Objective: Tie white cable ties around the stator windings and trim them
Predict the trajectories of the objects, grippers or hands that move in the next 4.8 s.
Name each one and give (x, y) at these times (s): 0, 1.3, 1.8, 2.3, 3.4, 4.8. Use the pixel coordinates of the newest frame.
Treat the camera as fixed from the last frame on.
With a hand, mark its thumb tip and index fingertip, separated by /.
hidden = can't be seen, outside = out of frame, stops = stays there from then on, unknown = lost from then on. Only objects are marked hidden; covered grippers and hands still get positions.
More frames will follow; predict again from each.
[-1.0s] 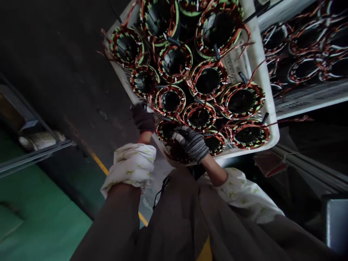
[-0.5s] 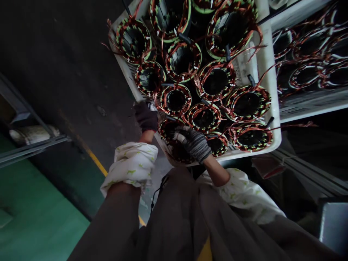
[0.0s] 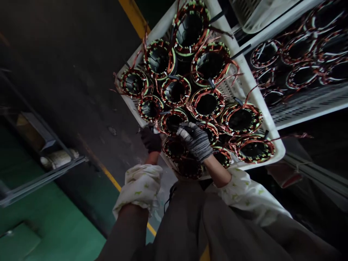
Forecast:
black and green marker pen: (178, 128) (215, 108) (228, 65) (214, 66) (177, 95) (152, 118)
left hand: (155, 130)/(152, 129) (150, 134)/(146, 130) (149, 135)/(147, 129) unknown
right hand: (178, 130)/(179, 126) (216, 109)/(212, 109) (232, 61)/(226, 66) (212, 65)/(211, 66) (175, 96)/(177, 94) (153, 118)/(153, 115)

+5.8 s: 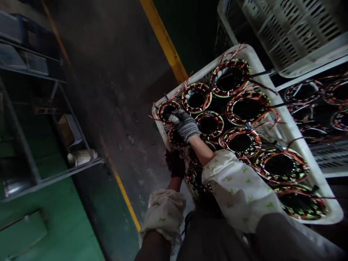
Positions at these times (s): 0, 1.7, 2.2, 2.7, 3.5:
black and green marker pen: hidden (226, 88) (236, 79) (232, 78) outside

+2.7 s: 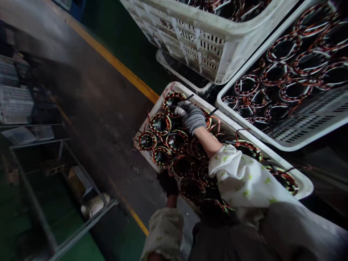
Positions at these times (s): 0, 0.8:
black and green marker pen: (177, 107) outside
right hand: (175, 109)/(177, 106) outside/(316, 256)

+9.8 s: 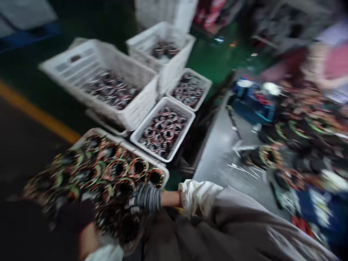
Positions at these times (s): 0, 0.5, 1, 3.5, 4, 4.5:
copper-wound stator ring: (269, 156) (269, 156) hidden (92, 177) hidden hidden
copper-wound stator ring: (253, 157) (253, 157) (253, 157) (107, 154) hidden hidden
right hand: (130, 212)/(130, 206) (239, 182)/(234, 181) (274, 169)/(267, 163) (98, 167)/(97, 160) (174, 159)/(170, 153) (276, 153)/(275, 147)

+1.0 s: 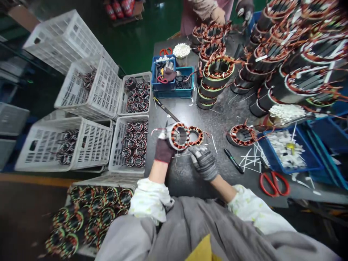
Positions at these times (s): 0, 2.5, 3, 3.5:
copper-wound stator ring: (195, 136) (81, 207) hidden hidden
right hand: (190, 155)/(188, 149) (76, 221)/(76, 215) (118, 188)/(115, 184) (199, 130)/(200, 123)

